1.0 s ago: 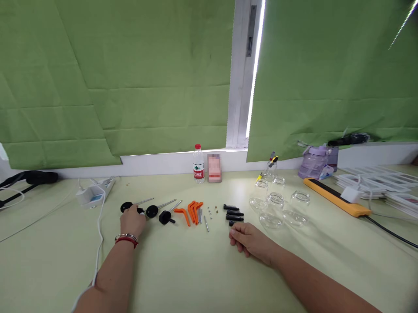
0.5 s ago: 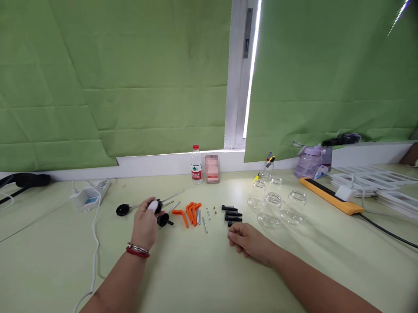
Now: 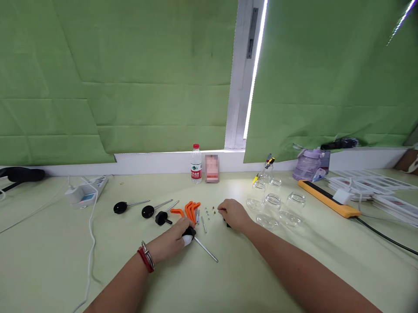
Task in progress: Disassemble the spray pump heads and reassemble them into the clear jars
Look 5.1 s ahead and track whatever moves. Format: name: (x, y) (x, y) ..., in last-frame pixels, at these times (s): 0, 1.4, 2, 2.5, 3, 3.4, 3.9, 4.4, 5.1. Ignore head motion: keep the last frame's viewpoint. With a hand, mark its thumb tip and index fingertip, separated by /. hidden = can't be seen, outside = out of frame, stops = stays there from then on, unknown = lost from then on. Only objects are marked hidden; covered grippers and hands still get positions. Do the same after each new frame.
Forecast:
black pump head with metal stem: (191, 233) (188, 240) (195, 241) stops
small brass nut: (214, 212) (229, 241) (229, 233) (229, 234) hidden hidden hidden hidden hidden
left hand: (190, 237)/(196, 233) (189, 251)/(196, 239) (202, 249)/(202, 243) (204, 250)/(204, 243) stops
right hand: (222, 211)/(219, 215) (230, 244)/(229, 243) (230, 233)/(230, 236) (230, 232)/(230, 234) (230, 232)/(233, 239) (229, 231)/(233, 242) (230, 227)/(231, 237) (231, 234)/(231, 236) (230, 231)/(230, 233)

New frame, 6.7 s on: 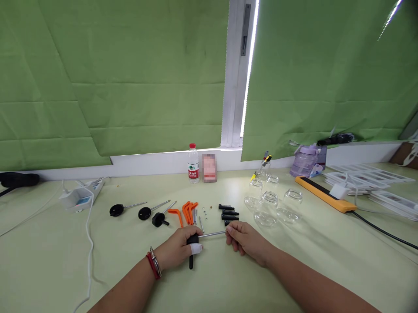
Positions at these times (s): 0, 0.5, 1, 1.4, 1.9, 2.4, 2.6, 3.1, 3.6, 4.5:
black pump head with metal stem: (193, 239) (194, 236) (194, 235) (194, 235) (194, 236) (194, 235) (194, 235) (194, 236) (194, 236) (132, 213)
left hand: (201, 247)/(203, 241) (200, 244)/(202, 232) (199, 241)/(203, 234) (199, 242)/(203, 235) (199, 242)/(203, 236) (200, 241)/(203, 236) (200, 242)/(203, 236) (199, 242)/(203, 235) (201, 242)/(204, 237) (138, 213)/(134, 208)

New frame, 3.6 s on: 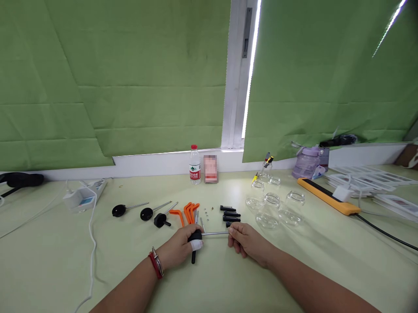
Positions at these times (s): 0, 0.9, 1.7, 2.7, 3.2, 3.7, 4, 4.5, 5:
black pump head with metal stem: (196, 237) (135, 213) (138, 216) stops
black pump head with metal stem: (120, 210) (120, 210) (121, 209) (121, 214) (134, 197) (196, 220) (193, 234) (188, 243) (186, 242)
left hand: (202, 243)/(205, 238) (140, 213)/(136, 208) (120, 215)/(122, 205) (123, 218)/(118, 214) (143, 201)/(138, 193) (193, 226)/(198, 211) (199, 245)/(202, 229) (199, 248)/(195, 247) (199, 246)/(192, 247)
right hand: (228, 227)/(231, 243) (230, 227)/(229, 237) (229, 227)/(229, 238) (228, 228)/(230, 240) (228, 227)/(229, 239) (220, 242)/(217, 251) (222, 241)/(222, 250) (219, 229)/(222, 233) (215, 208)/(216, 211)

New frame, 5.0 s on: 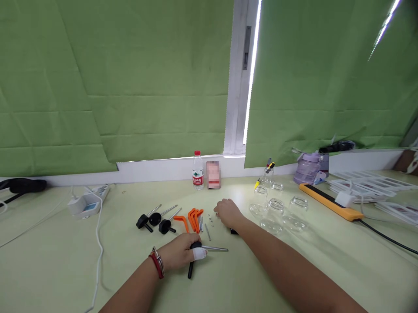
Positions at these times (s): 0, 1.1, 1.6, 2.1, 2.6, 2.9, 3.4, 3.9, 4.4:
small brass nut: (216, 214) (234, 236) (232, 236) (231, 237) hidden hidden hidden hidden hidden
left hand: (206, 252)/(198, 253) (205, 244)/(200, 249) stops
right hand: (220, 214)/(220, 217) (236, 237)/(234, 239) (233, 241)/(232, 239) (232, 238)/(231, 239) (233, 238)/(233, 242) (232, 235)/(236, 246) (232, 231)/(234, 246) (232, 236)/(234, 242) (232, 233)/(233, 241)

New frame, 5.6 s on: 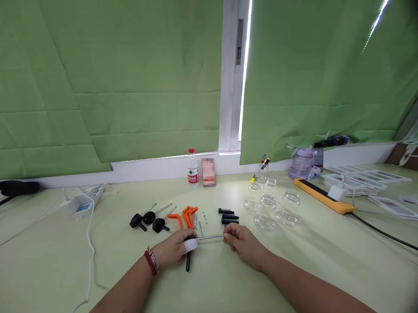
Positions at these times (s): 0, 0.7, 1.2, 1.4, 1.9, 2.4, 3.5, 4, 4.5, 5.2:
black pump head with metal stem: (190, 241) (190, 240) (190, 240) (190, 240) (190, 240) (190, 241) (191, 243) (183, 232) (112, 215) (123, 220)
left hand: (200, 240)/(198, 246) (200, 240)/(197, 247) (200, 241)/(197, 247) (200, 241)/(197, 247) (200, 241)/(197, 247) (199, 241)/(197, 247) (201, 246)/(199, 247) (193, 235)/(191, 227) (120, 208)/(113, 212) (131, 217)/(125, 223)

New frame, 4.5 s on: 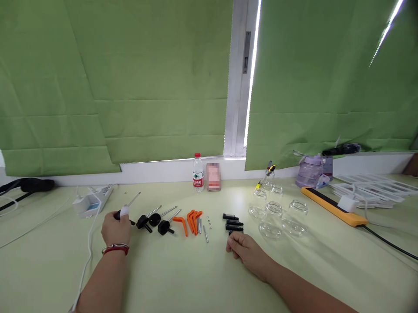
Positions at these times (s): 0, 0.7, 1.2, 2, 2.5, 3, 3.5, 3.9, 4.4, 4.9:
black pump head with metal stem: (121, 215) (131, 220) (133, 218) (133, 224) stops
black pump tube: (231, 233) (231, 233) (231, 233) (231, 233) (235, 233) (226, 252) (223, 257) (212, 245) (206, 247) (205, 243)
metal spring: hidden hidden hidden (235, 231) (235, 231) (235, 231) (236, 232) (235, 234) (232, 236) (226, 241)
left hand: (128, 208)/(121, 212) (138, 217)/(131, 223) (137, 212)/(130, 216) (205, 287)/(210, 233) unknown
right hand: (229, 238)/(230, 252) (228, 239)/(229, 252) (228, 242)/(230, 253) (234, 242)/(244, 219) (242, 241)/(238, 234) (228, 259)/(226, 257) (240, 231)/(234, 236) (238, 235)/(231, 237) (234, 238)/(226, 237) (229, 240)/(219, 242)

